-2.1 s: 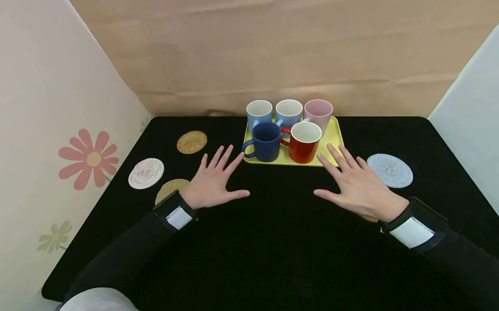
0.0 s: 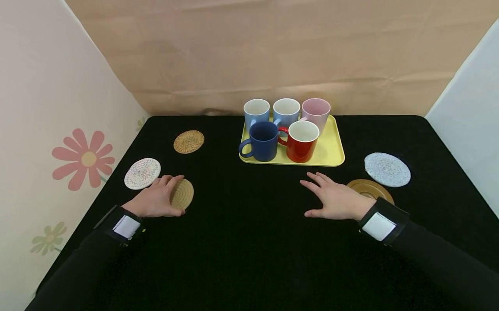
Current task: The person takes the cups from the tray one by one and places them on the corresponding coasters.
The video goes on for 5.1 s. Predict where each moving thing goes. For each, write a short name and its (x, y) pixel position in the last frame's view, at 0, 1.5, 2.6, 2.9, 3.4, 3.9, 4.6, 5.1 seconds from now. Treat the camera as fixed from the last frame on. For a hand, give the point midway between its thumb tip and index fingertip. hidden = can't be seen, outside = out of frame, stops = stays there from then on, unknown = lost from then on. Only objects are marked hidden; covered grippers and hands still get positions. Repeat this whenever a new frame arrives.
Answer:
beige braided rope coaster: (174, 195) (213, 191) (241, 190) (249, 191) (261, 193) (271, 195) (280, 194) (282, 195)
left hand: (185, 196) (223, 190) (253, 193) (261, 193) (274, 196) (284, 198) (293, 198) (296, 198)

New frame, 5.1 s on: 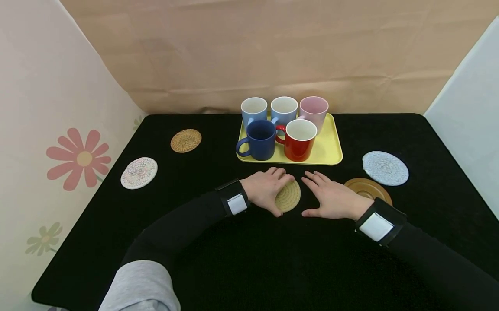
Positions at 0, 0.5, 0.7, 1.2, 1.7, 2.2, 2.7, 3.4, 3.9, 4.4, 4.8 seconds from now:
brown wooden coaster: (367, 198) (367, 198) (367, 198) (367, 198) (367, 198) (365, 198) (364, 197) (354, 196) (344, 194) (337, 193) (334, 193)
left hand: (293, 198) (293, 197) (291, 197) (258, 192) (247, 193) (247, 193) unknown

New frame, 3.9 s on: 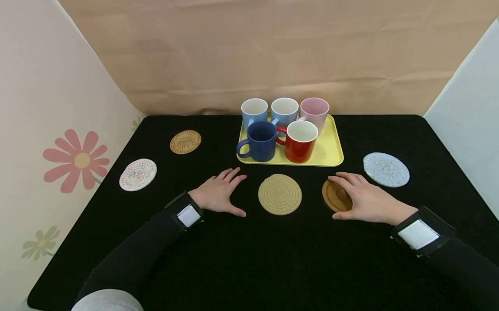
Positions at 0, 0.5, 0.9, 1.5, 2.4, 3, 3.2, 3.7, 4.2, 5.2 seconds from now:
brown wooden coaster: (345, 196) (338, 195) stops
right hand: (336, 198) (329, 198) (327, 197) (325, 199) (325, 200) (337, 198) (340, 200) (339, 202) (339, 202) (353, 206)

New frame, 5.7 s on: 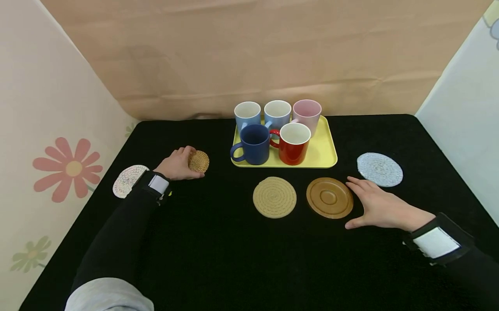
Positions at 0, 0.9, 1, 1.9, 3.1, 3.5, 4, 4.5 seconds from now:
woven rattan coaster: (193, 163) (205, 178) (206, 179) (217, 188) (222, 197) stops
left hand: (201, 162) (216, 179) (216, 181) (227, 189) (233, 200) stops

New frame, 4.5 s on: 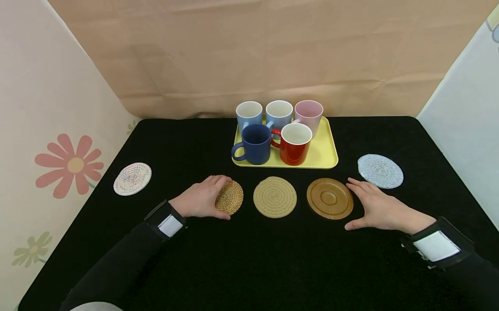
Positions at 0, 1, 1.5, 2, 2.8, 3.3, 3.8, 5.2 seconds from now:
light blue woven coaster: (380, 171) (380, 171) (380, 171) (380, 171) (380, 172) (381, 173) (382, 175) (384, 193)
left hand: (234, 200) (225, 175) (213, 161) unknown

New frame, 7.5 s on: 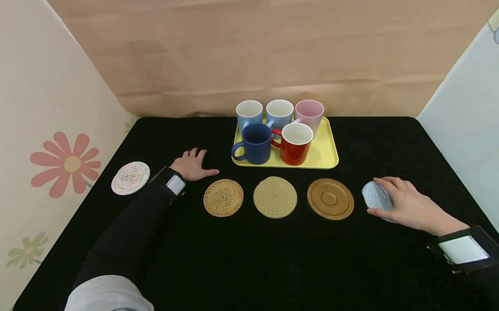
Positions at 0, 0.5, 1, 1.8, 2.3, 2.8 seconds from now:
white speckled woven coaster: (131, 178) (131, 178) (131, 178) (131, 177) (138, 179) (145, 183)
left hand: (213, 160) (195, 164) (160, 170) (140, 170) (148, 175) (155, 179)
right hand: (378, 196) (370, 192) (356, 168) stops

